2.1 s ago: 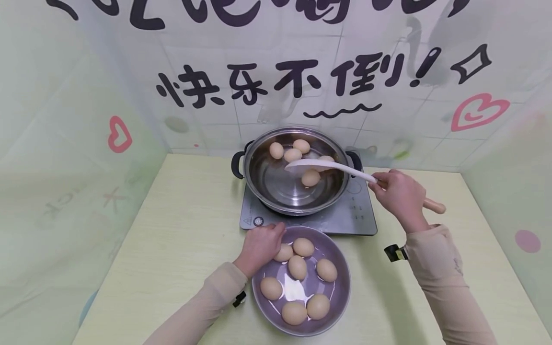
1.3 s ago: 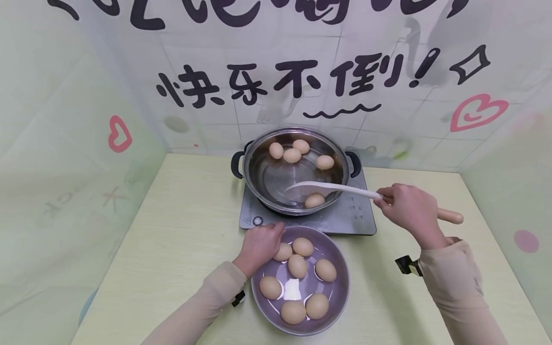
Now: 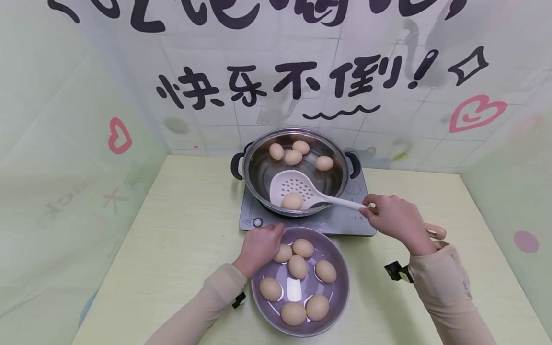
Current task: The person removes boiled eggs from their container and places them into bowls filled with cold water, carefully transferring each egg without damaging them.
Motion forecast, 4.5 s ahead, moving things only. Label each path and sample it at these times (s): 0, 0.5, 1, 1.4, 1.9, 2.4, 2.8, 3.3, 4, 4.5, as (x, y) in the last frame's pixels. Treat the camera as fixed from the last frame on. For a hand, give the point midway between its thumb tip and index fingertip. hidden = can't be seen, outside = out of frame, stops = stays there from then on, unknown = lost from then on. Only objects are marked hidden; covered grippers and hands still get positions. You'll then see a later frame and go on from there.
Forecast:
white slotted spoon with wooden handle end: (335, 200) (333, 201) (346, 207) (363, 234) (373, 258) (377, 266) (376, 267) (373, 246) (357, 156) (358, 157)
brown egg: (292, 201) (291, 196) (302, 201) (315, 229) (324, 264) (332, 282) (324, 292) stops
right hand: (355, 210) (353, 212) (372, 223) (391, 252) (403, 273) (406, 281) (405, 283) (405, 262) (379, 171) (374, 164)

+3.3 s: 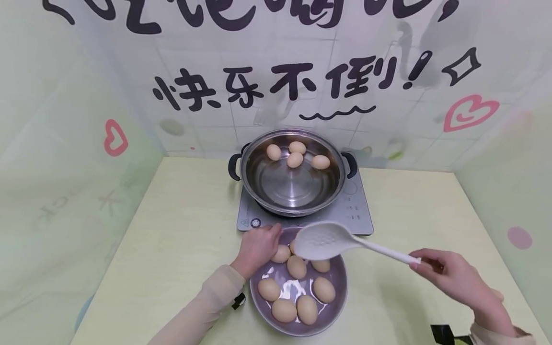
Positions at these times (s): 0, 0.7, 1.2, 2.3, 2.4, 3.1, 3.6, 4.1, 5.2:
white slotted spoon with wooden handle end: (370, 245) (354, 156) (354, 157) (359, 182) (359, 183) (331, 194) (333, 198) (329, 199) (375, 252)
brown egg: (321, 162) (321, 162) (322, 165) (320, 196) (319, 198) (288, 203) (287, 204) (282, 194) (321, 248)
right hand: (402, 260) (375, 171) (370, 164) (379, 189) (377, 190) (351, 202) (349, 210) (349, 215) (407, 278)

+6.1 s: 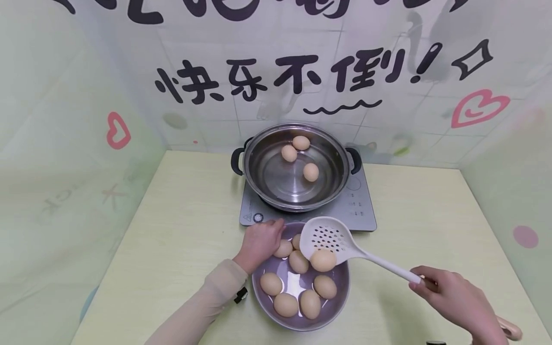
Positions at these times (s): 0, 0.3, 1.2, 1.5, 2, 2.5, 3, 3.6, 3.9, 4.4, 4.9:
white slotted spoon with wooden handle end: (374, 259) (373, 255) (375, 212) (367, 181) (347, 171) (344, 188) (342, 195) (338, 197) (335, 197) (332, 198) (342, 193)
brown egg: (323, 260) (323, 269) (306, 267) stops
brown egg: (310, 172) (310, 172) (310, 172) (310, 172) (310, 172) (304, 197) (302, 202) (291, 198) (288, 196) (284, 191) (294, 183)
right hand: (400, 282) (399, 277) (398, 239) (390, 205) (366, 187) (362, 199) (364, 207) (357, 211) (354, 210) (352, 211) (367, 211)

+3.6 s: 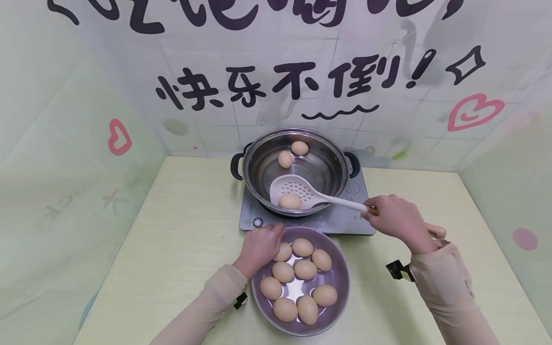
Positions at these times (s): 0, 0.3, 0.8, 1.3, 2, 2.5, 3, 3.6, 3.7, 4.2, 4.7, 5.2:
white slotted spoon with wooden handle end: (336, 200) (334, 200) (331, 201) (341, 196) (357, 226) (359, 254) (357, 268) (355, 269) (355, 267) (357, 251) (361, 200) (349, 175)
brown egg: (290, 201) (286, 199) (282, 194) (293, 186) (304, 221) (307, 250) (306, 267) (306, 280) (307, 286) (301, 285) stops
right hand: (355, 214) (353, 213) (350, 214) (365, 214) (387, 246) (389, 275) (384, 287) (382, 286) (381, 285) (386, 269) (386, 224) (369, 195)

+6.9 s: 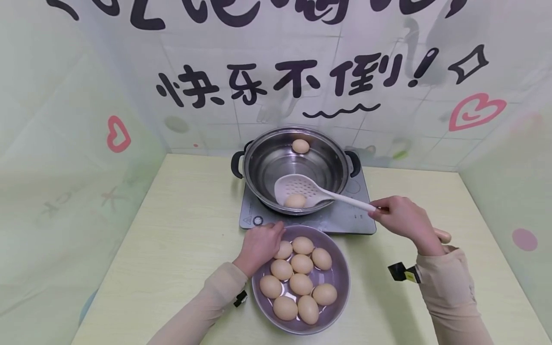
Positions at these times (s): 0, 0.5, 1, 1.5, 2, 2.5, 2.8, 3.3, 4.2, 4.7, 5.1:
white slotted spoon with wooden handle end: (340, 197) (337, 200) (337, 199) (358, 207) (379, 252) (384, 262) (385, 258) (384, 249) (350, 155) (340, 151) (337, 160)
brown egg: (295, 201) (289, 197) (286, 190) (311, 197) (326, 243) (331, 262) (319, 272) stops
brown egg: (300, 146) (300, 146) (300, 146) (300, 146) (300, 146) (300, 146) (300, 146) (300, 146) (300, 146) (300, 147) (298, 162)
right hand: (361, 211) (357, 213) (357, 214) (385, 227) (408, 275) (413, 286) (414, 281) (415, 272) (366, 175) (352, 167) (351, 175)

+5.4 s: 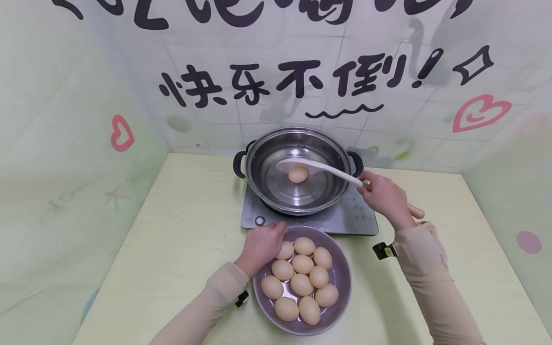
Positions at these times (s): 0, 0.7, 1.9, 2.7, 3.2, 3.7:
white slotted spoon with wooden handle end: (338, 172) (335, 194) (333, 200) (346, 220) (350, 261) (346, 270)
brown egg: (298, 173) (298, 202) (288, 194) (299, 218) (302, 262) (300, 294)
right hand: (352, 185) (353, 204) (353, 210) (374, 237) (378, 278) (373, 283)

